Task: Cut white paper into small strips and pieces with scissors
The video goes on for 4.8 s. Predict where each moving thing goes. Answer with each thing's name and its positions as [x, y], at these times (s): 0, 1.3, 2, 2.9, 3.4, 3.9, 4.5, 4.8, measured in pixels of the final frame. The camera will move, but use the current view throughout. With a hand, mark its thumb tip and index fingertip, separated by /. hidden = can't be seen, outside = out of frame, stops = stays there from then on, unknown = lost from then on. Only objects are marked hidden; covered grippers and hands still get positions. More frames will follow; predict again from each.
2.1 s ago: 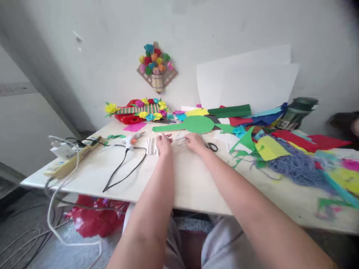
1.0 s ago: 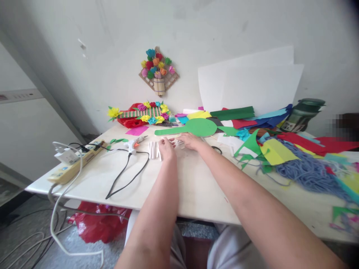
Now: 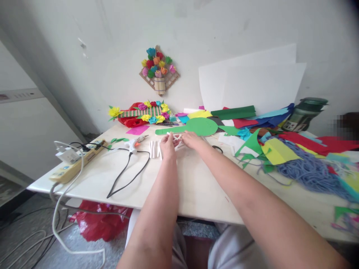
small rolled white paper stick: [172, 135] [177, 136] [173, 137] [187, 138] [192, 140] [193, 137] [190, 137] [188, 136]
left hand: [172, 131]/[173, 135] [174, 134]/[176, 137] [171, 133]/[172, 137] [186, 133]/[187, 138] [190, 135]/[191, 139] [195, 138]/[194, 141] [192, 137]/[190, 140] [190, 137]/[188, 138]
right hand: [181, 140]/[179, 139] [183, 134]/[183, 136] [189, 149]/[179, 140] [187, 140]/[188, 141] [192, 144]/[195, 148] [194, 142]/[195, 144] [211, 147]/[215, 144] [215, 150]/[213, 146]

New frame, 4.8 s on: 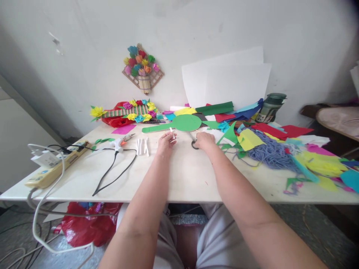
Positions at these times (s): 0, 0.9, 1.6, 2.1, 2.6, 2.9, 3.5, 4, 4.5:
small rolled white paper stick: [172, 132] [163, 131] [163, 132] [165, 137] hidden hidden hidden hidden hidden
left hand: [174, 133]/[172, 134] [166, 131]/[163, 131] [164, 133]/[163, 132] [165, 138]/[166, 134] [167, 140]/[158, 135] [172, 140]/[163, 133] [171, 139]/[161, 131] [173, 138]/[164, 136] [161, 136]/[163, 137]
right hand: [198, 144]/[197, 140] [196, 141]/[196, 138] [189, 138]/[193, 137] [192, 142]/[195, 140] stops

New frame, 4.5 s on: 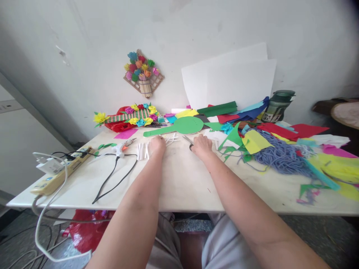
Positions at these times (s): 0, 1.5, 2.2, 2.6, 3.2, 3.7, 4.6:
small rolled white paper stick: [172, 139] [172, 139] [172, 139] [172, 139] [172, 139] [172, 139] [164, 144]
left hand: [162, 140]/[164, 140] [169, 144]/[165, 142] [156, 145]/[156, 142] [160, 148]/[158, 142] [160, 142]/[158, 141] [163, 140]/[164, 140] [164, 144]/[164, 142]

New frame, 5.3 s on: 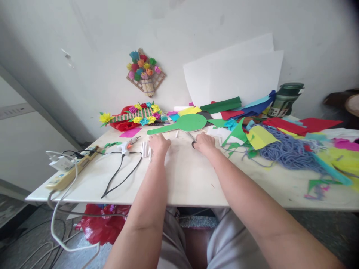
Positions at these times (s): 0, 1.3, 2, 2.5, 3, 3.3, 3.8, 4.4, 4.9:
black-handled scissors: [194, 140] [193, 139] [177, 138] [156, 133] [154, 134] [156, 134] [156, 134] [163, 135] [165, 135]
left hand: [166, 141]/[164, 140] [163, 135]/[163, 136] [178, 132]/[178, 137] [151, 125]/[158, 132] [149, 125]/[157, 132] [152, 127]/[158, 132] [152, 127]/[157, 132] [158, 126]/[164, 132] [161, 125]/[167, 132]
right hand: [195, 143]/[197, 140] [195, 142]/[194, 140] [185, 138]/[182, 132] [178, 140]/[172, 135] [175, 133]/[172, 133] [181, 131]/[178, 131] [169, 138]/[168, 137] [182, 141]/[185, 137] [183, 142]/[190, 141]

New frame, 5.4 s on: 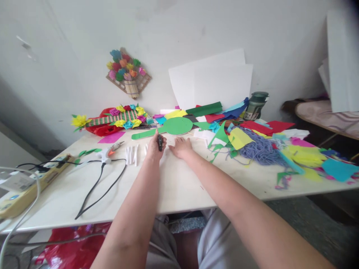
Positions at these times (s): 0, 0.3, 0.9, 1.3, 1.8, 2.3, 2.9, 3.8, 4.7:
right hand: [169, 145]/[175, 139] [179, 144]/[185, 143] [183, 143]/[190, 137] [167, 141]/[173, 139] [175, 146]/[177, 139] [174, 145]/[174, 139] [173, 148]/[172, 143] [181, 141]/[180, 143] [189, 134]/[188, 133]

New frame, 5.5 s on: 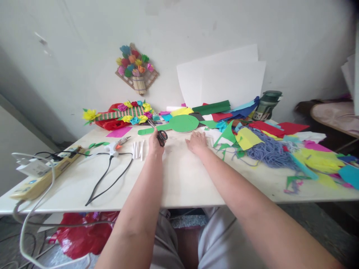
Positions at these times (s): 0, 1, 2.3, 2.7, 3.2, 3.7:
black-handled scissors: [159, 134] [160, 134] [160, 134] [161, 134] [161, 133] [171, 135]
left hand: [155, 126]/[160, 132] [156, 125]/[161, 132] [155, 126]/[161, 132] [156, 125]/[161, 132] [158, 125]/[162, 132] [172, 129]/[172, 136]
right hand: [186, 139]/[190, 135] [174, 136]/[174, 137] [176, 136]/[174, 136] [172, 135]/[173, 136] [182, 129]/[181, 131] [200, 133]/[198, 130]

